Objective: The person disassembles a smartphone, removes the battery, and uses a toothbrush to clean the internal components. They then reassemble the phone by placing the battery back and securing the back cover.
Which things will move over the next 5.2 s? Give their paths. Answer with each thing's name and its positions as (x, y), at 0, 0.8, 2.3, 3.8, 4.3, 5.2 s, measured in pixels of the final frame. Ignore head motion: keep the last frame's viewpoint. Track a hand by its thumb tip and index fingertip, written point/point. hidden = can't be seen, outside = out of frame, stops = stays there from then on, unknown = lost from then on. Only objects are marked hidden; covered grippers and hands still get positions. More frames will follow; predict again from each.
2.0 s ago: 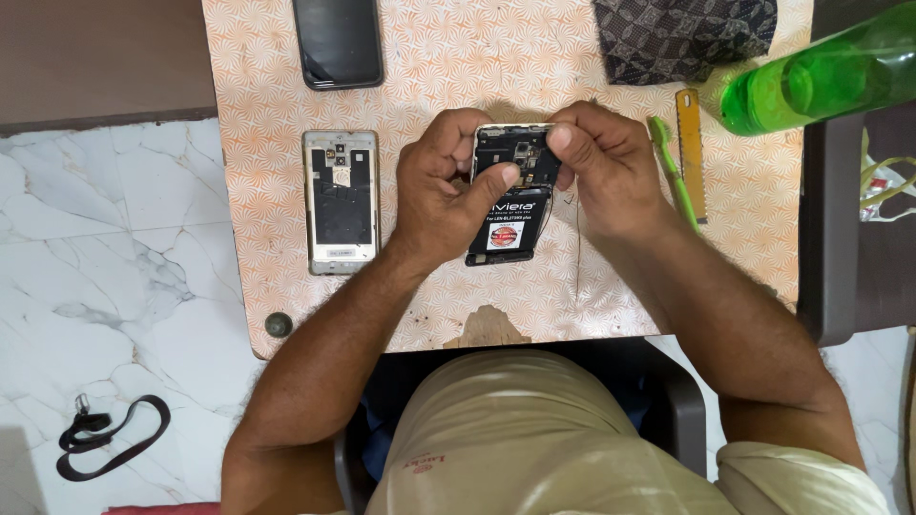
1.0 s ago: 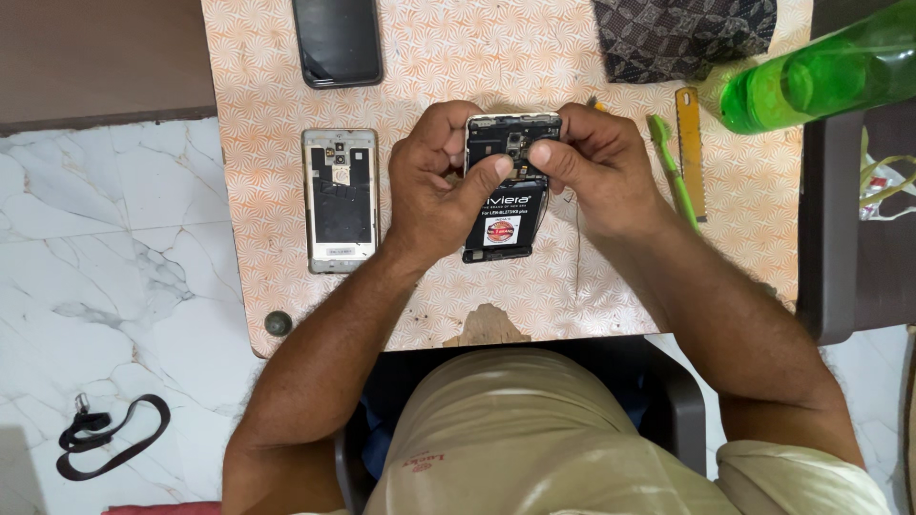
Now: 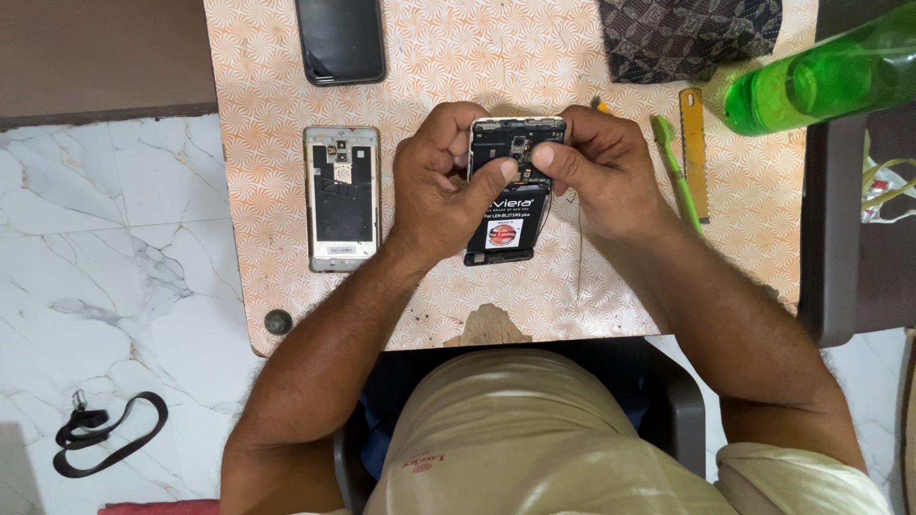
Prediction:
opened smartphone with black Riviera battery: (510, 190) (510, 192) (511, 197) (529, 170) (536, 170) (534, 183)
left hand: (512, 156)/(495, 134) (513, 159)/(496, 133) (518, 168)/(501, 141) (528, 176)/(524, 127) (517, 172)/(524, 126) (517, 167)/(524, 147)
right hand: (543, 152)/(541, 161) (543, 152)/(540, 162) (536, 156)/(540, 165) (564, 126)/(566, 140) (575, 121)/(577, 138) (535, 155)/(555, 143)

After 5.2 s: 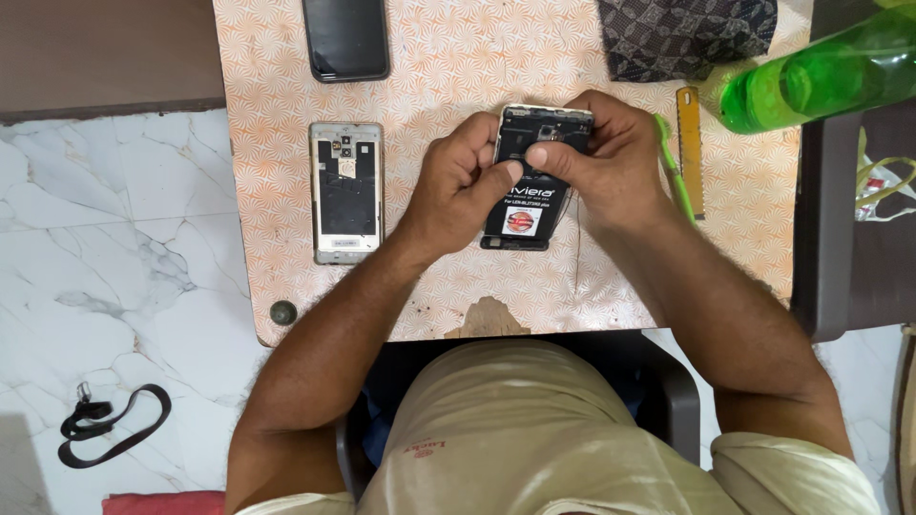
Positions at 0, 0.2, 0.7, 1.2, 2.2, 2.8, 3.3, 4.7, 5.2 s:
opened smartphone with black Riviera battery: (532, 179) (528, 182) (526, 178) (530, 185) (519, 183) (520, 187) stops
left hand: (516, 164)/(523, 144) (513, 150)/(518, 134) (513, 148)/(511, 130) (518, 152)/(515, 139) (503, 139)/(501, 133) (504, 140)/(506, 132) (511, 145)/(508, 141) stops
right hand: (534, 152)/(553, 140) (529, 159)/(548, 146) (554, 140)/(550, 142) (555, 141)/(553, 154) (544, 152)/(546, 155) (546, 150)/(546, 155) (550, 142)/(550, 159) (532, 157)/(538, 156) (528, 161)/(536, 154)

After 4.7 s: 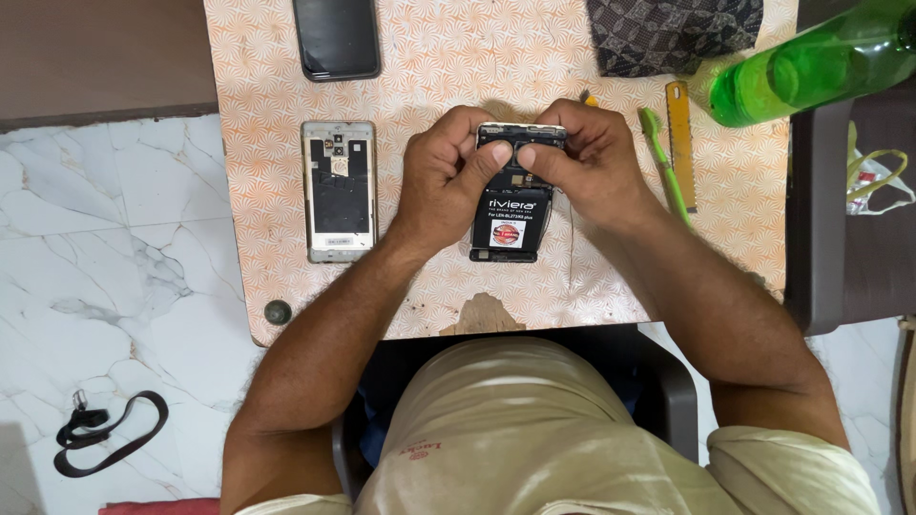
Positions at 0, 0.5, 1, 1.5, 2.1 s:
opened smartphone with black Riviera battery: (512, 193) (513, 190) (514, 184) (510, 193) (499, 208)
right hand: (524, 156)/(530, 155) (520, 160)/(528, 153) (525, 152)/(535, 147) (529, 146)/(542, 137) (613, 152)/(622, 144)

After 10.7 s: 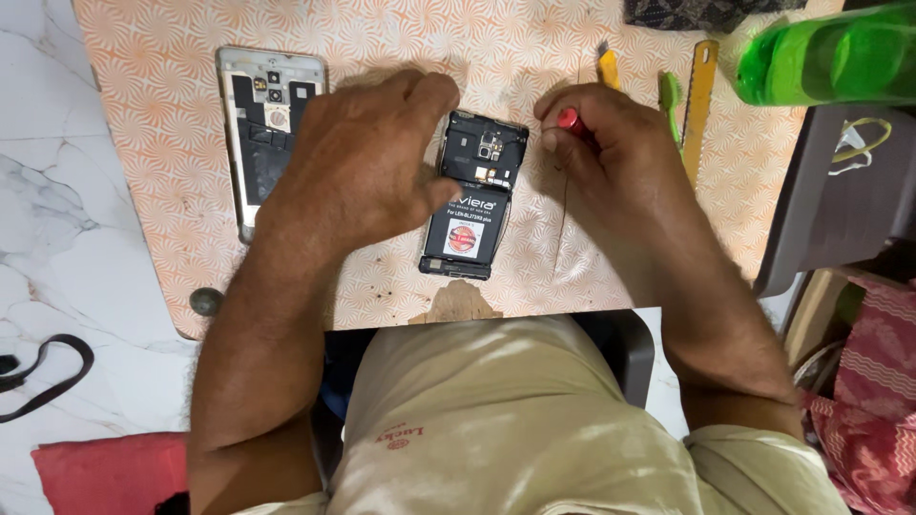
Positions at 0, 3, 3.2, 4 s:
opened smartphone with black Riviera battery: (474, 195) (474, 156) (471, 151) (485, 141)
small red screwdriver: (568, 120) hidden hidden (553, 215)
left hand: (453, 188)/(443, 108) (459, 238)/(449, 186) (459, 239)/(446, 183) (476, 218)/(474, 186)

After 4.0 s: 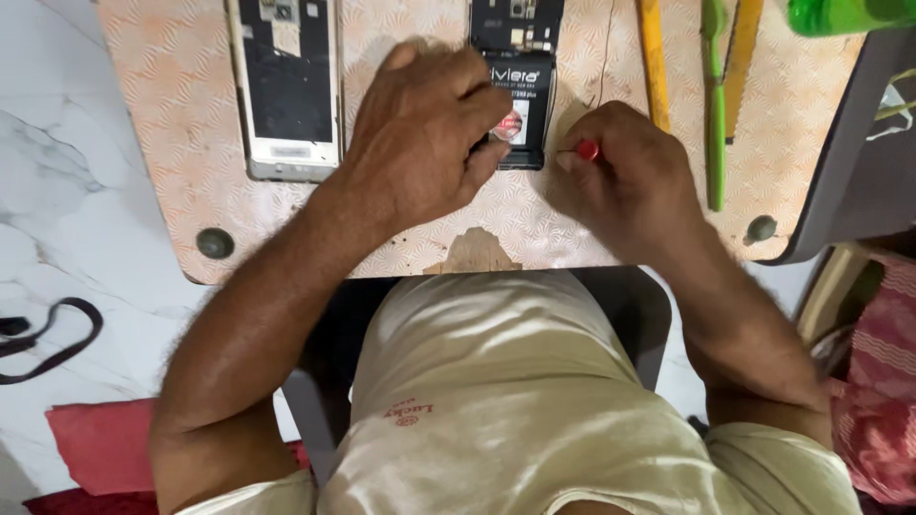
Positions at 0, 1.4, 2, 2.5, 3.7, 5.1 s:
small red screwdriver: (587, 149) (504, 187) (620, 166) (573, 192) stops
left hand: (501, 153)/(501, 114) (495, 148)/(493, 92) (498, 147)/(496, 93) (502, 145)/(496, 98) (499, 145)/(492, 103) (494, 150)/(489, 106)
right hand: (567, 159)/(576, 154) (511, 183)/(512, 168) (582, 167)/(582, 153) (586, 202)/(614, 187) (568, 198)/(598, 185) (577, 189)/(613, 176)

